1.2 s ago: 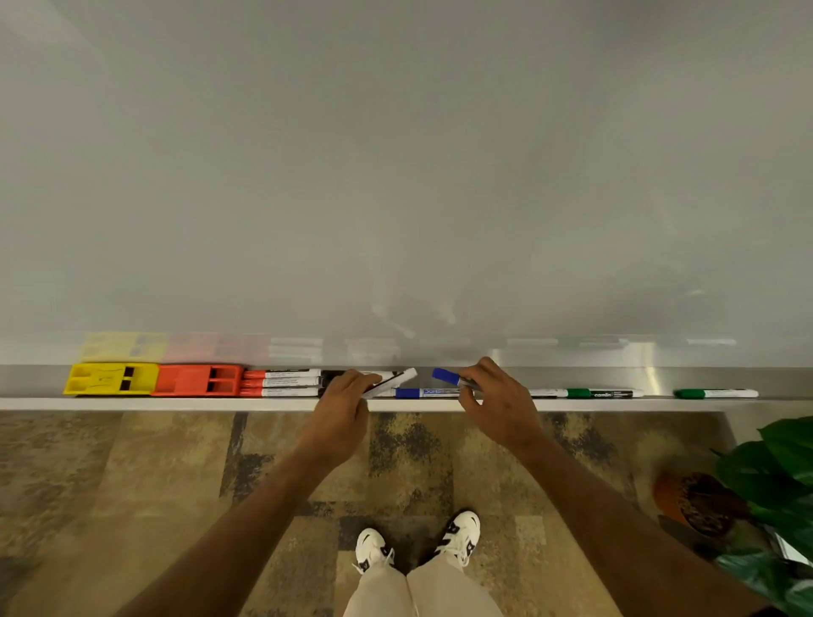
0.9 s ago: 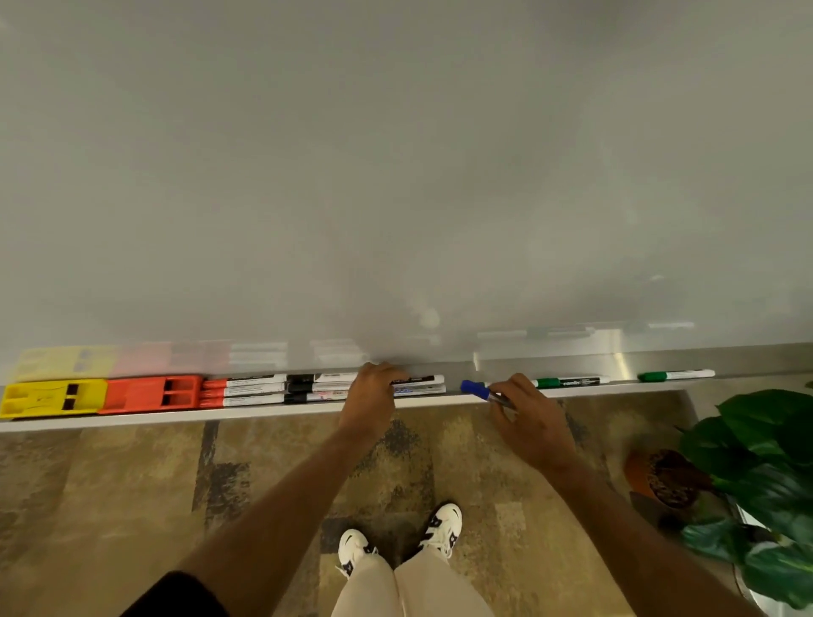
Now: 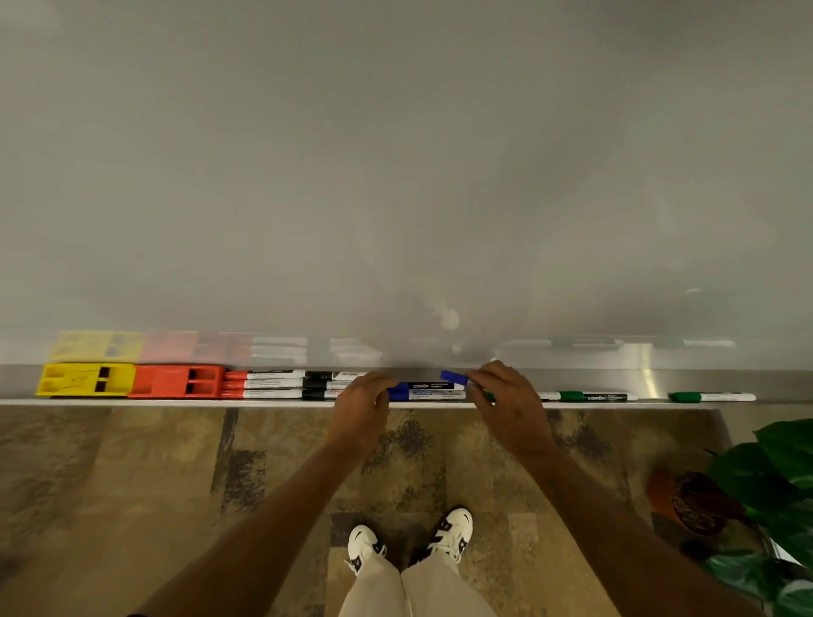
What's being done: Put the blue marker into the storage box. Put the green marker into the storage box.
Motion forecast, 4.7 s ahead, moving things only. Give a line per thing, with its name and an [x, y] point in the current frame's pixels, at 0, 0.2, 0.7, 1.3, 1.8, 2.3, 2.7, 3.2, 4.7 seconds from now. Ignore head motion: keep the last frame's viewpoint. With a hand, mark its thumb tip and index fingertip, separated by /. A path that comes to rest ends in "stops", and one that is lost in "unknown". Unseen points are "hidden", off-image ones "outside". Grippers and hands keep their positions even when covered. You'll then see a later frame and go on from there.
blue-capped marker: [469, 380] [426, 376] [413, 377] [424, 377] stops
green-capped marker: [541, 396] [541, 396] [541, 396] [541, 396] [541, 396] [541, 396] [537, 393] [552, 383] [430, 435]
green-capped marker: [598, 397] [598, 397] [598, 397] [598, 397] [598, 397] [598, 397] [598, 397] [598, 397] [529, 381]
green-capped marker: [711, 397] [711, 397] [711, 397] [711, 397] [711, 397] [711, 397] [710, 396] [700, 391] [580, 388]
left hand: [379, 390]/[395, 380] [333, 405]/[348, 392] [311, 427]/[324, 412] [358, 420]/[365, 406] [531, 404]/[532, 394] [536, 393]/[542, 390] [532, 403]/[549, 386] [555, 391]/[554, 377] [430, 454]/[439, 432]
right hand: [474, 388]/[471, 378] [438, 392]/[431, 375] [423, 414]/[419, 390] [488, 417]/[481, 404] [648, 427]/[642, 413] [726, 403]/[720, 392] [722, 390]/[706, 388] [707, 395]/[696, 388] [574, 394]/[567, 382]

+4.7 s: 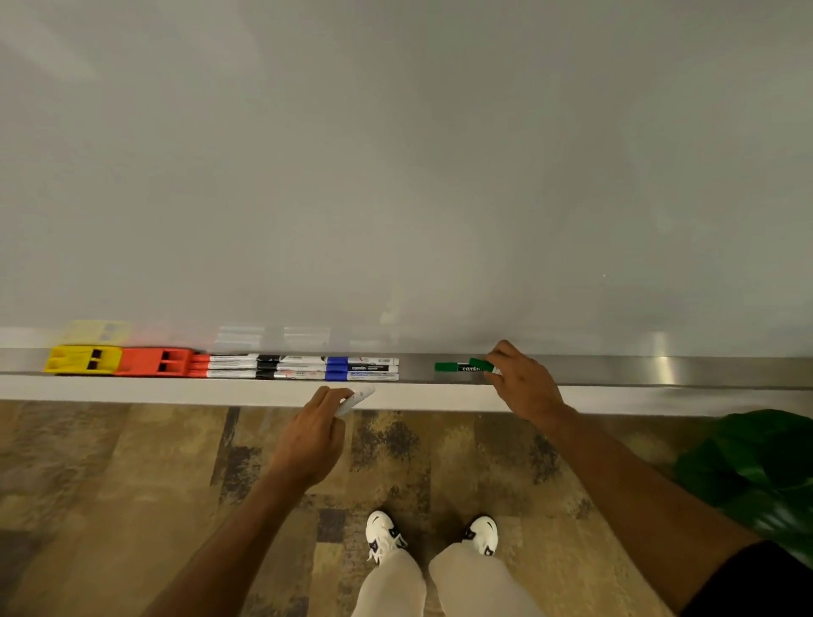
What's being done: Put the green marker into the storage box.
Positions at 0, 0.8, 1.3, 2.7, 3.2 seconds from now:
green-capped marker: [347, 403] [315, 401] [420, 366] [427, 370] [427, 370]
green-capped marker: [467, 368] [434, 380] stops
green-capped marker: [498, 369] [452, 376] [506, 377] [437, 362] [433, 362]
left hand: [341, 417]/[350, 399] [306, 412]/[315, 394] [409, 367]/[420, 356] [345, 397]/[352, 380] [332, 405]/[337, 396]
right hand: [488, 373]/[485, 363] [444, 380]/[441, 373] [493, 374]/[489, 371] [438, 379]/[429, 364] [431, 392]/[423, 361]

